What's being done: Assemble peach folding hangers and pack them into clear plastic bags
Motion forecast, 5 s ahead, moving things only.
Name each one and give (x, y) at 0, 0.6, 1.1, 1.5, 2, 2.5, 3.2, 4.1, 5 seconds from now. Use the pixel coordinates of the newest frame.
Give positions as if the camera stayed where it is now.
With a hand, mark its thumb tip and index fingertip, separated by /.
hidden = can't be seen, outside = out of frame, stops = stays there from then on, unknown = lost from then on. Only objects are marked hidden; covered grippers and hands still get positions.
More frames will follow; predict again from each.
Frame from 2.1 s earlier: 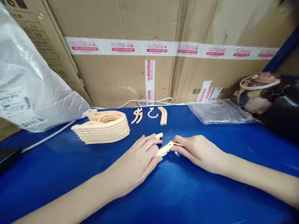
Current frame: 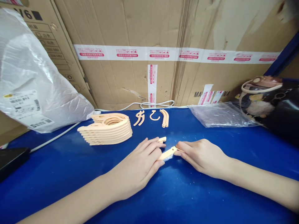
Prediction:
peach folding hanger: (167, 153) (168, 155) (168, 155) (168, 156) (169, 157) (169, 157) (164, 172) (164, 173) (168, 162)
left hand: (163, 162)/(169, 155) (164, 163)/(171, 157) (164, 163)/(171, 157) (163, 164)/(170, 158) (165, 165)/(170, 162) (163, 165)/(169, 162) (155, 159)/(156, 159) (158, 152)/(158, 151) (150, 154)/(165, 151)
right hand: (176, 152)/(182, 157) (177, 154)/(181, 155) (177, 155)/(181, 156) (176, 155)/(183, 159) (176, 156)/(187, 161) (176, 155)/(184, 160) (187, 175)/(189, 176) (183, 186)/(187, 184) (180, 145)/(175, 153)

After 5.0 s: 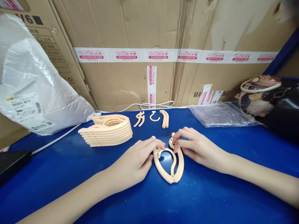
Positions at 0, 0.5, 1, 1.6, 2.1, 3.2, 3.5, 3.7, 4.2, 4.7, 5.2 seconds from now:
peach folding hanger: (169, 163) (175, 165) (169, 161) (166, 146) (166, 149) (107, 118) stops
left hand: (151, 155)/(166, 152) (158, 168)/(170, 157) (165, 176)/(167, 147) (167, 168)/(163, 135) (164, 163)/(164, 135) (106, 124)/(107, 110) (109, 124)/(111, 111) (107, 125)/(111, 111) (106, 127)/(110, 108) (90, 100)/(93, 99) (158, 163)/(165, 148)
right hand: (180, 145)/(176, 153) (177, 148)/(173, 150) (176, 144)/(176, 143) (178, 141)/(180, 147) (177, 145)/(181, 152) (177, 161)/(165, 147) unknown

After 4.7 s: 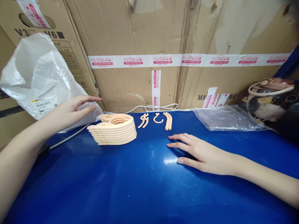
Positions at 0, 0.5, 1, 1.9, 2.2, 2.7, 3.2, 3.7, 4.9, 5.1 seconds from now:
long peach hanger arm: (168, 120) (168, 120) (167, 120) (176, 160) (175, 164) (171, 161) (168, 162) stops
long peach hanger arm: (171, 119) (171, 119) (170, 120) (170, 152) (172, 157) (167, 155) (165, 156) (167, 155) stops
peach hanger clip end piece: (143, 121) (143, 121) (143, 121) (143, 121) (143, 121) (144, 123) (157, 135) (161, 136) (164, 138) (164, 138)
peach hanger clip end piece: (147, 121) (147, 121) (147, 121) (147, 121) (147, 121) (146, 124) (161, 138) (165, 143) (166, 139) (166, 139)
left hand: (100, 103)/(102, 101) (160, 163)/(167, 149) (159, 161)/(166, 148) (163, 166)/(158, 159) (156, 165)/(160, 154) (155, 160)/(157, 160) (154, 165)/(147, 160) (153, 160)/(152, 160) (163, 161)/(162, 144) (163, 161)/(161, 144)
right hand: (178, 162)/(167, 148) (177, 159)/(167, 147) (165, 120)/(170, 116) (156, 119)/(151, 118) (145, 116)/(138, 117) (146, 117)/(145, 118) (166, 130)/(164, 130) (171, 136)/(174, 135) (157, 115)/(157, 119) (161, 117)/(161, 119)

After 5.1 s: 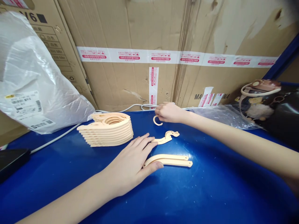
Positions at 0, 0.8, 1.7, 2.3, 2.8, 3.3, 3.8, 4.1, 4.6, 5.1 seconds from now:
long peach hanger arm: (168, 162) (168, 162) (168, 162) (165, 168) (125, 151) (145, 157) (147, 152) (147, 152) (145, 152) (145, 153)
peach hanger hook: (156, 119) (175, 118) (171, 133) (170, 134) (170, 134) (171, 133) (173, 131) (172, 132) (172, 134) (172, 135)
left hand: (164, 163)/(160, 145) (164, 165)/(160, 146) (162, 170)/(158, 168) (162, 150)/(156, 151) (152, 152)/(141, 158) (156, 159)/(148, 164) (158, 155)/(163, 153) (159, 155)/(161, 156) (153, 154)/(161, 153) (151, 154)/(159, 155)
right hand: (159, 117)/(159, 118) (174, 122)/(175, 126) (168, 141)/(169, 139) (168, 142)/(167, 139) (169, 141)/(167, 137) (169, 142)/(167, 134) (170, 138)/(168, 131) (170, 139)/(167, 131) (168, 142)/(167, 134) (169, 142)/(167, 134)

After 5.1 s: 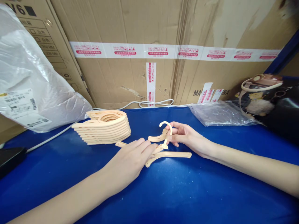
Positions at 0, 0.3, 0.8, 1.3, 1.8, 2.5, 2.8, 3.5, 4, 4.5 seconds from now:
long peach hanger arm: (141, 150) (140, 151) (138, 151) (138, 152) (135, 152) (131, 165) (130, 166) (132, 169) (129, 173) (130, 174)
peach hanger hook: (168, 131) (168, 131) (167, 131) (167, 130) (166, 133) (149, 129) (150, 130) (154, 136) stops
left hand: (147, 151)/(156, 153) (146, 152)/(154, 153) (144, 154)/(156, 150) (143, 157)/(156, 149) (153, 154)/(154, 151) (157, 148)/(155, 151) (154, 146)/(155, 145) (158, 149)/(159, 148) (157, 149)/(157, 150) (157, 150)/(155, 149)
right hand: (165, 138)/(164, 131) (166, 138)/(159, 123) (164, 137)/(158, 120) (164, 138)/(158, 119) (162, 141)/(157, 123) (165, 151)/(161, 155) (161, 156)/(167, 159) (162, 158)/(163, 155) (162, 159)/(161, 155) (162, 161)/(162, 156)

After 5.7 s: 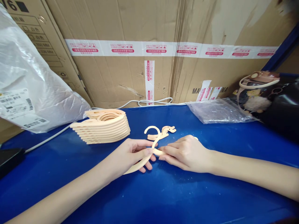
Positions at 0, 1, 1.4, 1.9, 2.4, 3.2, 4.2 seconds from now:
long peach hanger arm: (135, 167) (132, 157) (162, 158) (167, 156) (166, 151) (168, 148) (171, 149)
long peach hanger arm: (171, 156) (166, 135) (168, 117) (160, 132) (166, 128) (169, 124) (172, 123)
peach hanger hook: (155, 133) (159, 133) (163, 121) (163, 140) (165, 134) (168, 131) (171, 131)
peach hanger clip end piece: (163, 132) (163, 132) (163, 132) (158, 141) (149, 140) stops
peach hanger clip end piece: (164, 134) (164, 134) (164, 134) (159, 145) (150, 144) (145, 146) (148, 151)
left hand: (161, 151)/(161, 153) (157, 154)/(163, 150) (159, 162)/(158, 161) (160, 162)/(162, 157) (145, 152)/(151, 148) (152, 143)/(146, 136) (156, 156)/(153, 145)
right hand: (162, 156)/(162, 154) (161, 151)/(161, 144) (169, 126)/(172, 129) (166, 133)/(167, 134) (167, 130)/(168, 131) (162, 153)/(164, 150) (166, 155)/(162, 147)

